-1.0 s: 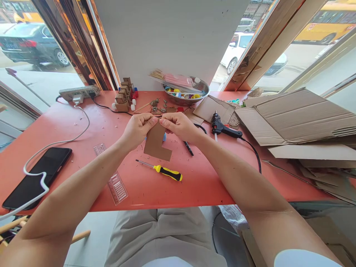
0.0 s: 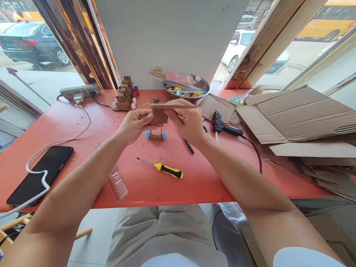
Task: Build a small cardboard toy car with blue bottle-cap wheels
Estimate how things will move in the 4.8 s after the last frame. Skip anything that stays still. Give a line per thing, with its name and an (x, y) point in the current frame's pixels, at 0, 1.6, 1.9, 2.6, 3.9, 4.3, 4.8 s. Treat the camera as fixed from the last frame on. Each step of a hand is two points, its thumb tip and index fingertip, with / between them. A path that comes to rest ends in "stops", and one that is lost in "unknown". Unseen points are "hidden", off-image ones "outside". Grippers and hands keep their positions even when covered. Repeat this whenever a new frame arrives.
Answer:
L-shaped cardboard piece: (165, 111) (161, 124) (161, 124) (163, 119) (171, 112) (166, 108) (167, 101)
cardboard chassis with blue wheels: (156, 135) (155, 136) (154, 133) (153, 126) hidden (154, 135) (154, 135)
left hand: (161, 112)/(159, 115) (154, 139)/(159, 130) unknown
right hand: (163, 108)/(157, 115) (159, 125)/(153, 123) (159, 126)/(152, 125) (158, 129)/(153, 119) (160, 121)/(162, 119) (158, 115)/(159, 114) (156, 115)/(159, 112)

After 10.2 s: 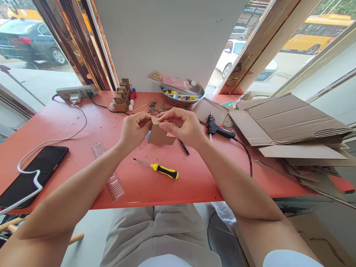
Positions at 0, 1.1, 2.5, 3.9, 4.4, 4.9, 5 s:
L-shaped cardboard piece: (159, 133) (175, 117) (165, 131) (151, 126) (127, 105) stops
cardboard chassis with blue wheels: (150, 136) (157, 137) (153, 129) (155, 134) stops
black hot glue gun: (214, 128) (214, 128) (214, 128) hidden (217, 117) (174, 114) (169, 117)
left hand: (154, 123)/(150, 127) (153, 144)/(154, 133) (155, 135)/(155, 127) (154, 121)/(151, 110) (117, 97)/(119, 91) stops
right hand: (153, 125)/(158, 124) (176, 104)/(173, 104) (162, 126)/(159, 117) (181, 119)/(179, 112) (214, 126)/(213, 121) (166, 115)/(177, 127) (163, 119)/(173, 131)

